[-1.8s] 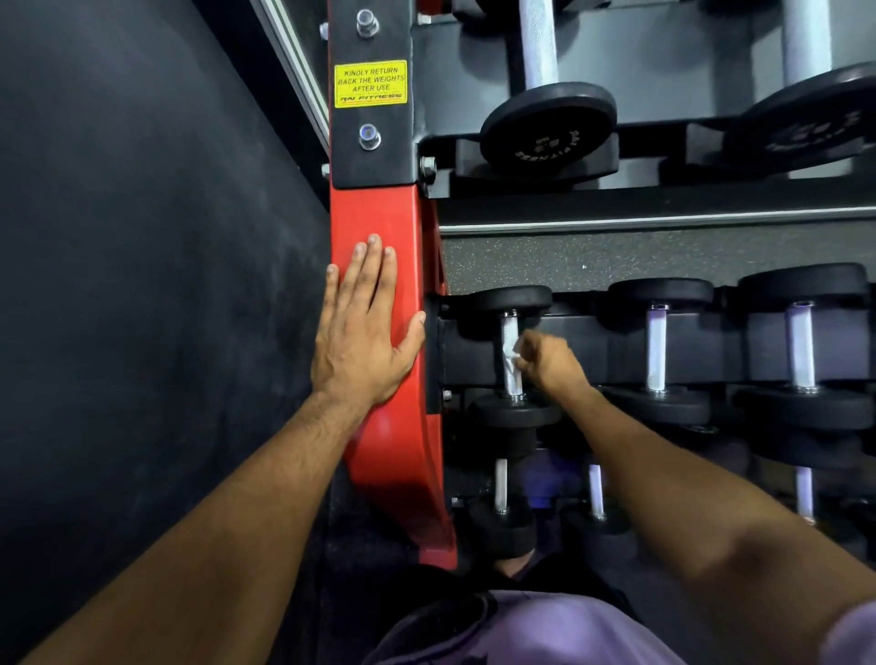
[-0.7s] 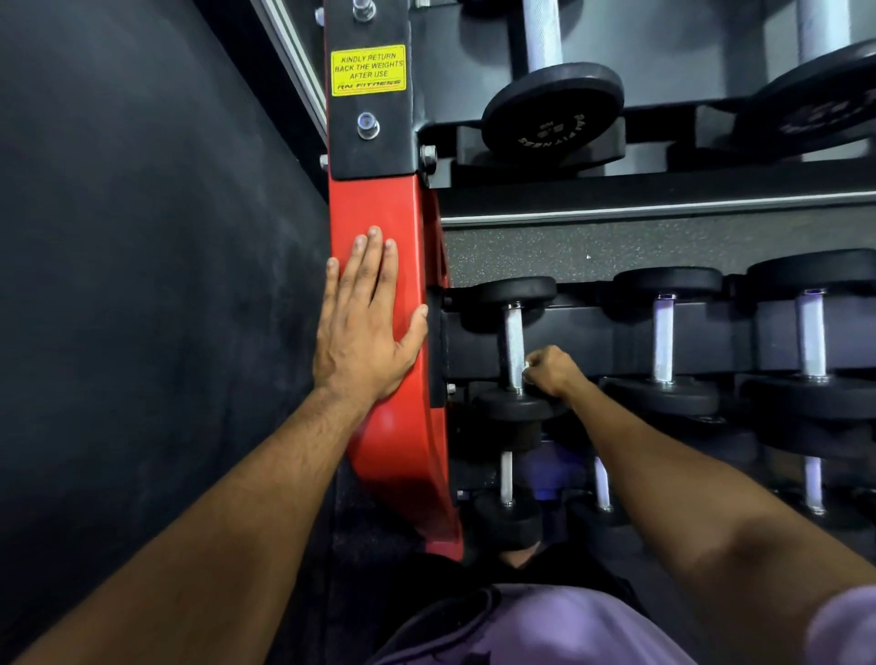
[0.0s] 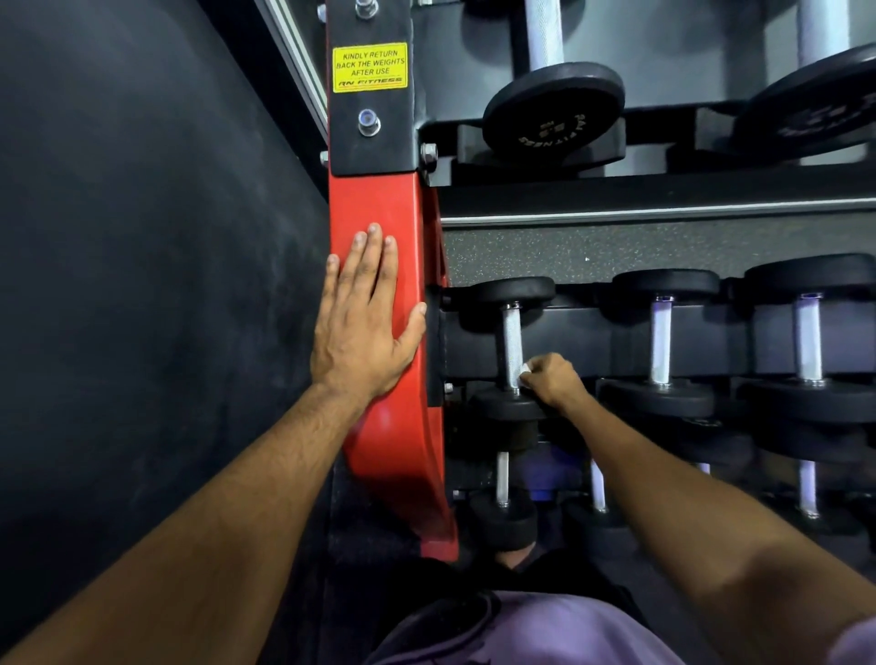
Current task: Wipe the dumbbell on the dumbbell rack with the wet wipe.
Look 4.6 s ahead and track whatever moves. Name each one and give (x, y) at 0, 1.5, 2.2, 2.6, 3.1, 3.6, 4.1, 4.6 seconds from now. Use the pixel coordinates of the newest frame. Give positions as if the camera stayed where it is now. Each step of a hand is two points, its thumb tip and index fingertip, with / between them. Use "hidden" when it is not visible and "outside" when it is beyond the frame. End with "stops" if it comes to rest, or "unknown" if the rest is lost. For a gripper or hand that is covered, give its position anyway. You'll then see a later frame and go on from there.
white wet wipe: (524, 370) (506, 309) (528, 343) (509, 323) (507, 372) (506, 328) (514, 374) (510, 379)
left hand: (414, 302)/(379, 236) (415, 301)/(381, 237) (415, 302)/(379, 237) (415, 306)/(391, 242) (415, 306)/(395, 244) stops
right hand: (524, 379)/(523, 380) (502, 320)/(500, 324) (535, 346)/(529, 340) (518, 323)/(508, 320) (519, 334)/(509, 351) (516, 320)/(502, 324) (517, 378)/(518, 373) (507, 382)/(514, 380)

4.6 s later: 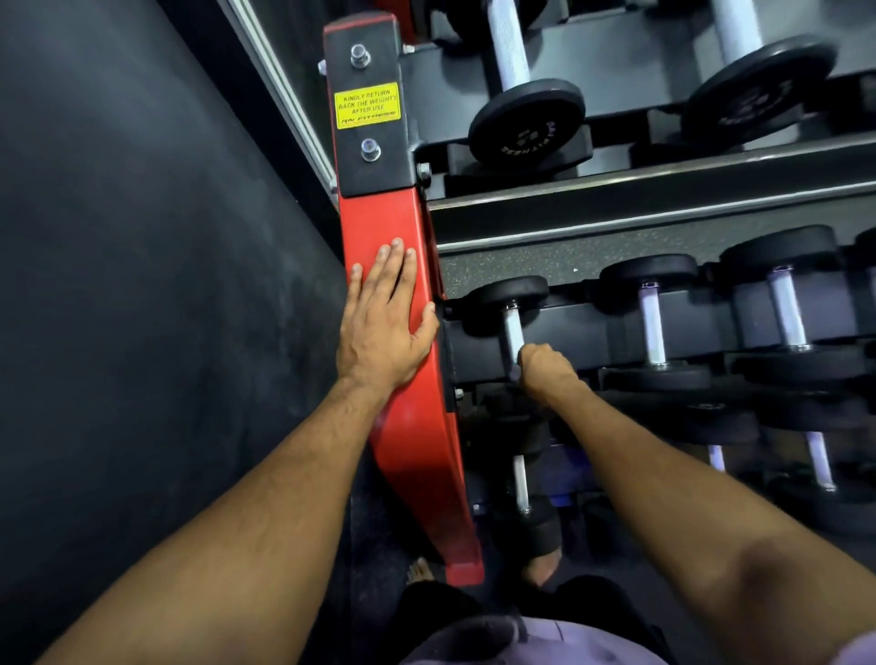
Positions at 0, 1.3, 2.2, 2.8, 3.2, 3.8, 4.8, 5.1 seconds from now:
white wet wipe: (516, 370) outside outside hidden hidden hidden hidden outside
left hand: (424, 305)/(403, 252) outside outside unknown
right hand: (513, 373)/(520, 371) outside outside unknown

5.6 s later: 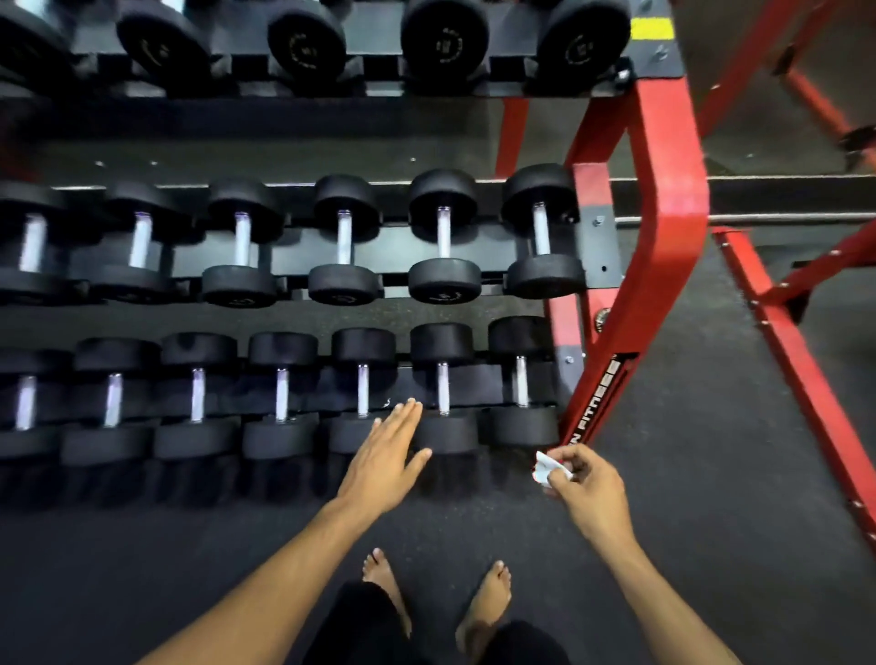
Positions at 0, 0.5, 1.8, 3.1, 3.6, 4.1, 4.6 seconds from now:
white wet wipe: (550, 469) (522, 440) (514, 391) (514, 362) (515, 378) (514, 370) (515, 386)
left hand: (428, 443)/(414, 399) (399, 434)/(401, 397) (451, 423)/(464, 402) (443, 355)/(444, 332) stops
right hand: (554, 475)/(546, 461) (530, 446)/(523, 439) (511, 391)/(513, 389) (510, 371)/(512, 369) (516, 386)/(516, 384) (513, 378)/(514, 374) (517, 393)/(515, 389)

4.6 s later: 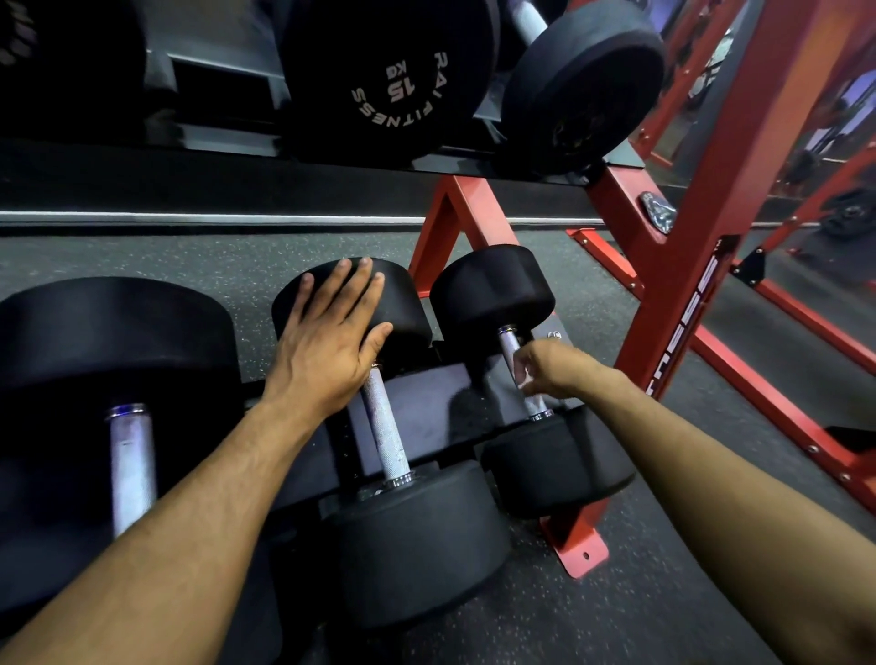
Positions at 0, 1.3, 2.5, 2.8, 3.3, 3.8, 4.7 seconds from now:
white wet wipe: (524, 380) (522, 348) hidden hidden hidden hidden hidden
right hand: (532, 392)/(526, 387) (530, 350)/(522, 354) (506, 365)/(510, 372) (532, 397)/(531, 405) (511, 360)/(512, 360) (538, 402)/(526, 414) (520, 346)/(505, 342)

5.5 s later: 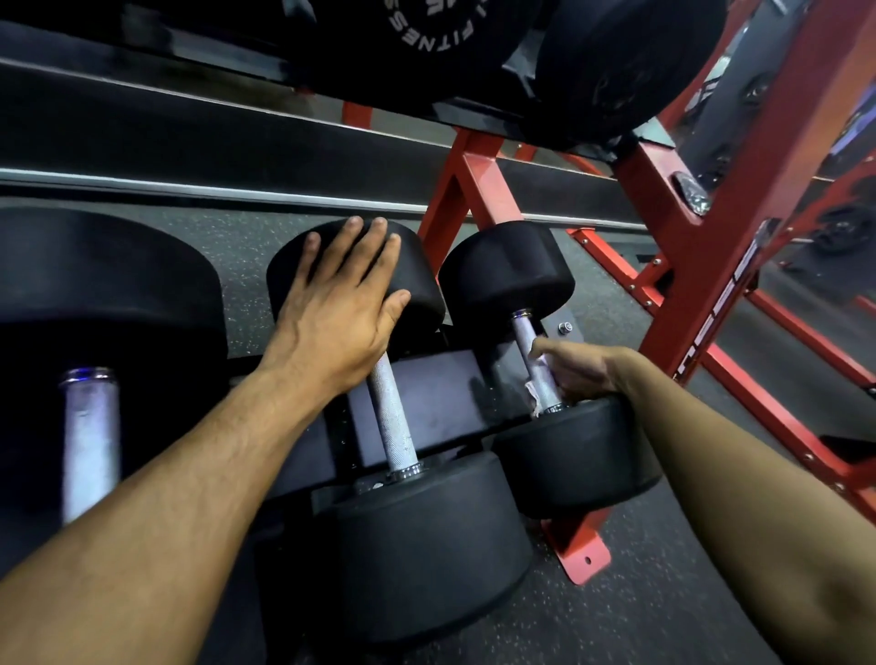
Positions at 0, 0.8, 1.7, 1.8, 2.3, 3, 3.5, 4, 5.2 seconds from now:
white wet wipe: (538, 388) (537, 379) (540, 364) (525, 365) (447, 368) (372, 355) (377, 357) (399, 450) (410, 438)
left hand: (401, 290)/(384, 238) (401, 291)/(385, 236) (289, 435)/(277, 361) (282, 438)/(270, 375) (245, 453)/(214, 377) (190, 469)/(155, 377) (211, 529)/(197, 423) (204, 573)/(238, 471) outside/(217, 586)
right hand: (528, 359)/(529, 389) (523, 371)/(523, 373) (555, 371)/(533, 355) (545, 370)/(521, 356) (452, 373)/(440, 368) (392, 368)/(375, 358) (385, 374)/(378, 363) (405, 459)/(388, 451) (416, 443)/(409, 438)

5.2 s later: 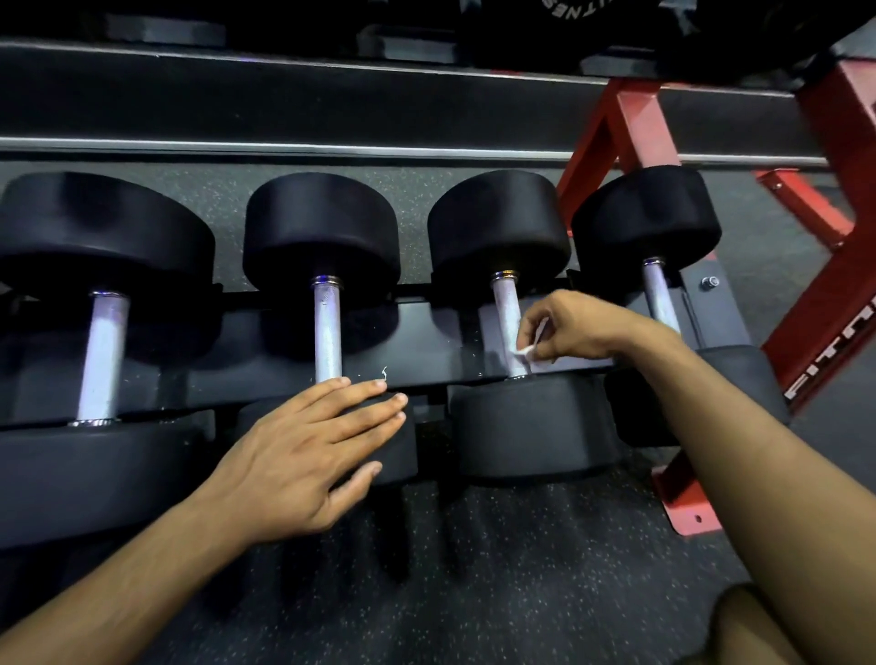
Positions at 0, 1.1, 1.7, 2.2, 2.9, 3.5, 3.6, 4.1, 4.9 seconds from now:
white wet wipe: (527, 352) (525, 314) (535, 360) hidden hidden hidden (508, 355) (523, 316) (505, 313)
right hand: (531, 357)/(526, 352) (525, 315)/(525, 309) (545, 363)/(536, 358) (500, 302)/(505, 310) (510, 329)/(494, 340) (512, 366)/(500, 382) (505, 356)/(492, 370) (522, 313)/(502, 304) (523, 318)/(495, 310)

